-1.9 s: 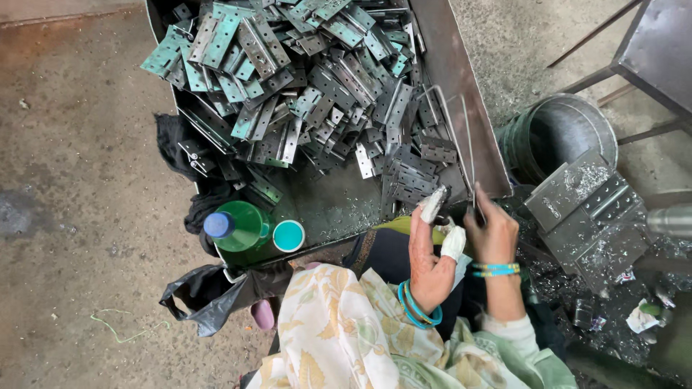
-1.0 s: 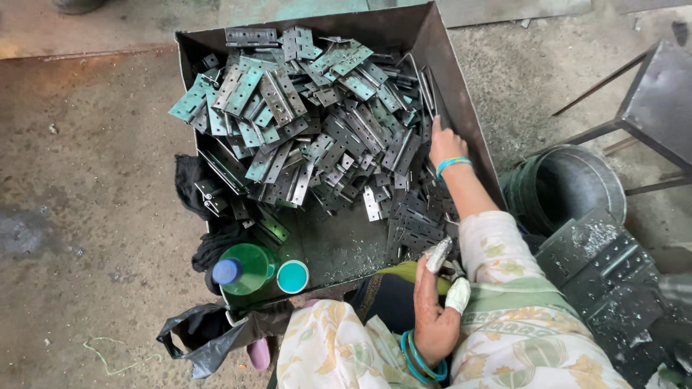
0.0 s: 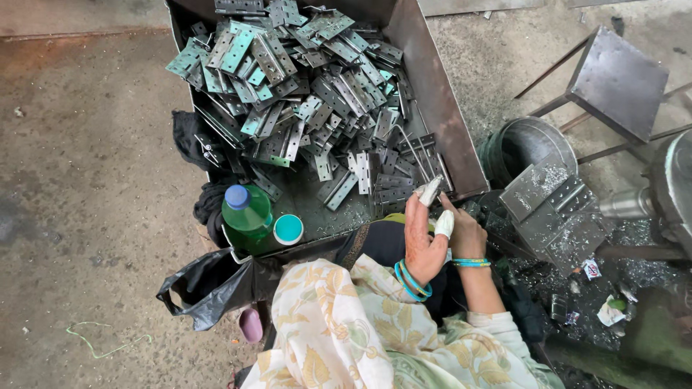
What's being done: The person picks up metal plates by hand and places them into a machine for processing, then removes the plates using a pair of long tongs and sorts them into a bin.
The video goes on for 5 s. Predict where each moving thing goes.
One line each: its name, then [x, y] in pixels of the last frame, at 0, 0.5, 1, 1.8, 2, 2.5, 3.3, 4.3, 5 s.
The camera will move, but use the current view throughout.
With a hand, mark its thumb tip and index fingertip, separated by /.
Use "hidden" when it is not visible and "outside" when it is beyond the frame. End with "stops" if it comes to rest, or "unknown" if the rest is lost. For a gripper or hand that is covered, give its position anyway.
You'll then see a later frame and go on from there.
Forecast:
long metal wire tongs: [425, 155] [434, 147] [401, 47] [419, 129] [415, 148] [436, 108] [391, 60] [418, 152] [420, 155]
left hand: [441, 225]/[431, 189] [449, 217]/[437, 185] [446, 217]/[429, 190] [444, 214]/[430, 184] [442, 222]/[431, 189] [446, 216]/[433, 187] [443, 209]/[426, 183] [450, 229]/[441, 196] [455, 228]/[453, 193]
right hand: [440, 225]/[444, 194] [450, 201]/[459, 179] [422, 92]/[419, 67] [426, 187]/[431, 169] [432, 200]/[435, 188] [439, 156]/[445, 132] [397, 101]/[397, 83] [424, 187]/[429, 178] [432, 199]/[433, 195]

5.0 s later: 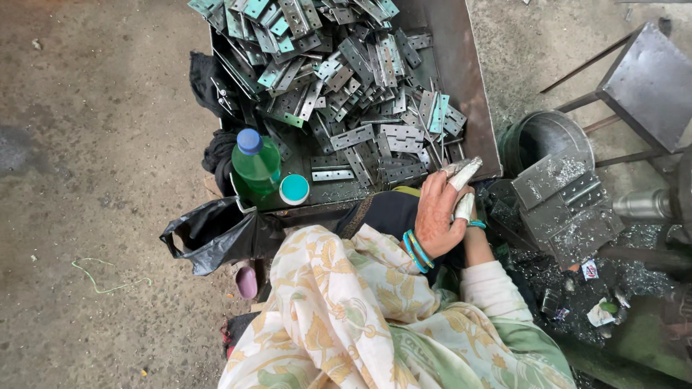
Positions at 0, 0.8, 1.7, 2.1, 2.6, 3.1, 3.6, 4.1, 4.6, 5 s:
long metal wire tongs: [434, 140] [419, 156] [427, 166] [439, 164] [428, 164] [459, 121] [435, 46] [435, 79] [453, 140] [434, 70]
left hand: [461, 212]/[465, 175] [466, 208]/[472, 173] [523, 206]/[527, 175] [513, 219]/[526, 185] [514, 218]/[524, 184] [518, 223]/[525, 187] [509, 198]/[511, 161] [506, 188]/[513, 150] [508, 201]/[517, 165] [501, 195]/[510, 156]
right hand: [439, 186]/[441, 183] [456, 218]/[458, 217] [526, 211]/[527, 173] [472, 197]/[470, 172] [472, 196]/[460, 179] [453, 166]/[453, 157] [436, 83]/[441, 69] [430, 124]/[434, 112] [442, 195]/[445, 180] [439, 106]/[445, 95]

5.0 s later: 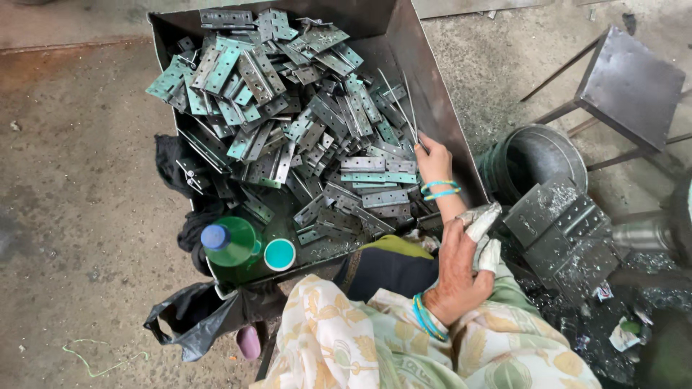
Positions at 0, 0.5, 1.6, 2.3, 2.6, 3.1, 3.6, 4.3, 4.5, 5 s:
long metal wire tongs: [405, 110] [390, 81] [434, 189] [502, 277] [540, 338] outside outside outside outside outside
left hand: [488, 254]/[489, 215] [474, 246]/[471, 206] [492, 251]/[491, 212] [467, 235]/[455, 205] [453, 229]/[438, 200] [452, 206]/[436, 176] [433, 176]/[418, 154] [446, 200]/[453, 171] [444, 196]/[445, 166] [449, 207]/[444, 180]
right hand: [416, 145]/[421, 132] [402, 116]/[401, 105] [481, 228]/[464, 202] [475, 321]/[483, 301] outside/[518, 370] outside outside outside outside outside

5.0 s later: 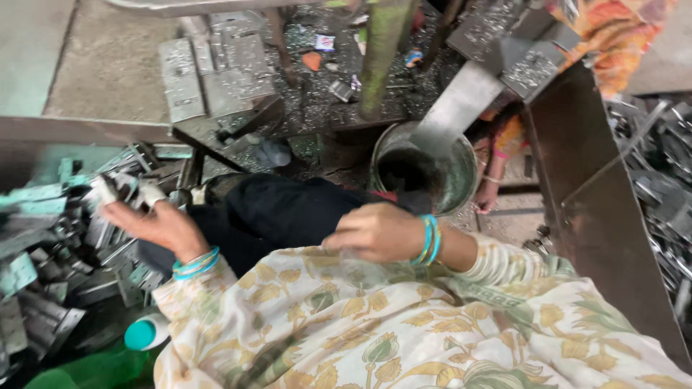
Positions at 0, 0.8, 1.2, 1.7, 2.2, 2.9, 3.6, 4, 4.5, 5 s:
steel hinge plate with holes: hidden hidden hidden hidden [127, 213] [98, 205] [223, 101] [210, 91] [213, 80] [220, 78]
left hand: [148, 192]/[109, 188] [177, 176]/[136, 168] [169, 177]/[130, 166] [89, 246]/[44, 245] [144, 253]/[120, 236] [77, 236]/[70, 209] [249, 134]/[254, 110] [227, 132]/[219, 120] [227, 118]/[221, 106] [225, 109]/[223, 100]
right hand: [350, 254]/[326, 244] outside outside [298, 282]/[288, 296] [294, 197]/[284, 198] [272, 172]/[256, 153] [267, 180]/[259, 159] [261, 178]/[255, 146] [286, 204]/[278, 173] [283, 202]/[274, 173]

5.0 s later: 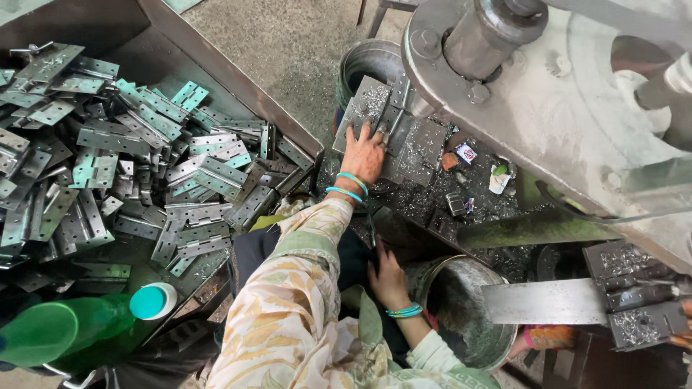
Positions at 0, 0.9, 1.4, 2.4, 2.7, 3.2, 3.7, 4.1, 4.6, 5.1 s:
steel hinge plate with holes: [394, 121] [391, 113] [392, 112] [382, 137] [375, 153] [386, 173] [383, 155] [381, 146] [385, 140] [386, 139]
left hand: [380, 152]/[382, 141] [386, 142]/[385, 130] [387, 140]/[387, 125] [375, 166]/[375, 154] [368, 182]/[369, 171] [373, 180]/[376, 166] [357, 159]/[362, 138] [378, 172]/[378, 160] [379, 169]/[382, 151] [381, 162]/[381, 147]
right hand: [369, 264]/[379, 233] [382, 243]/[388, 218] [380, 248]/[385, 222] [375, 244]/[381, 224] [375, 244]/[381, 226] [406, 214]/[420, 187] [398, 181]/[399, 163] [385, 226]/[393, 200] [378, 262]/[378, 241] [373, 264]/[372, 250]

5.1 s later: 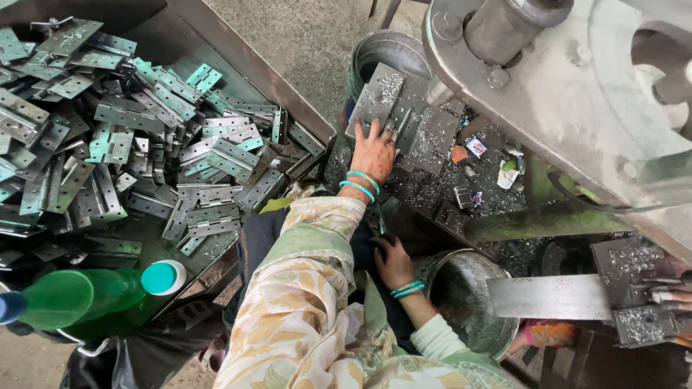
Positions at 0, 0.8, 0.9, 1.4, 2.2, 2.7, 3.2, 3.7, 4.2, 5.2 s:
steel hinge plate with holes: [397, 125] [402, 110] [403, 112] [401, 102] [407, 98] hidden hidden hidden hidden hidden
steel hinge plate with holes: [232, 159] [232, 159] [232, 159] [232, 159] [232, 159] [232, 159] [220, 144] [218, 118] [410, 137] [397, 116]
left hand: [390, 148]/[391, 133] [393, 137]/[395, 124] [394, 136]/[397, 121] [394, 128]/[395, 117] [399, 131]/[400, 114] [402, 120]/[402, 103] [254, 164]/[251, 148] [228, 129]/[235, 114] [393, 171]/[409, 161] [386, 147]/[388, 134]
right hand: [377, 250]/[376, 236] [387, 226]/[389, 214] [392, 223]/[392, 211] [384, 234]/[386, 221] [385, 236]/[388, 224] [386, 235]/[391, 221] [382, 234]/[387, 217] [381, 235]/[386, 219] [378, 233]/[385, 217] [378, 240]/[384, 228]

